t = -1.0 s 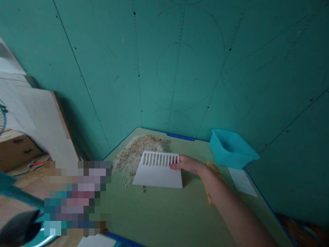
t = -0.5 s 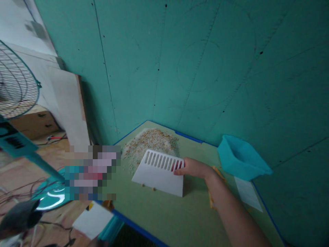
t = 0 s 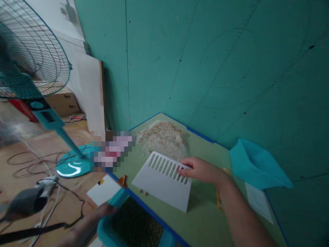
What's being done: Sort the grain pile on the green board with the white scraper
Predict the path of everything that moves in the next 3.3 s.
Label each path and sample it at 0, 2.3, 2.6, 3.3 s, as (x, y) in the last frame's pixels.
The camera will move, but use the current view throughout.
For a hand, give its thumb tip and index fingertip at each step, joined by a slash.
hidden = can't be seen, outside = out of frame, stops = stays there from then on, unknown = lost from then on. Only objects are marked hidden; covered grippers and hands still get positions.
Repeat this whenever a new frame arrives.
white slotted scraper: (164, 180) (205, 170) (205, 170) (178, 179)
teal tub of green beans: (135, 225) hidden (145, 231) (144, 237)
small yellow bean: hidden (175, 171) (175, 171) (163, 193)
right hand: (178, 174)/(178, 176) (214, 166)/(212, 168) (216, 166)/(214, 169) (192, 176)/(189, 178)

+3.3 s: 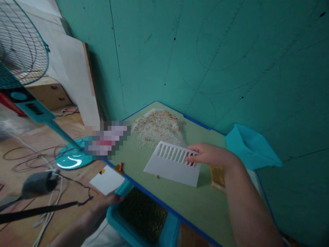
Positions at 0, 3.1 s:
white slotted scraper: (173, 164) (156, 145)
right hand: (186, 161)/(184, 162) (173, 146)/(166, 145)

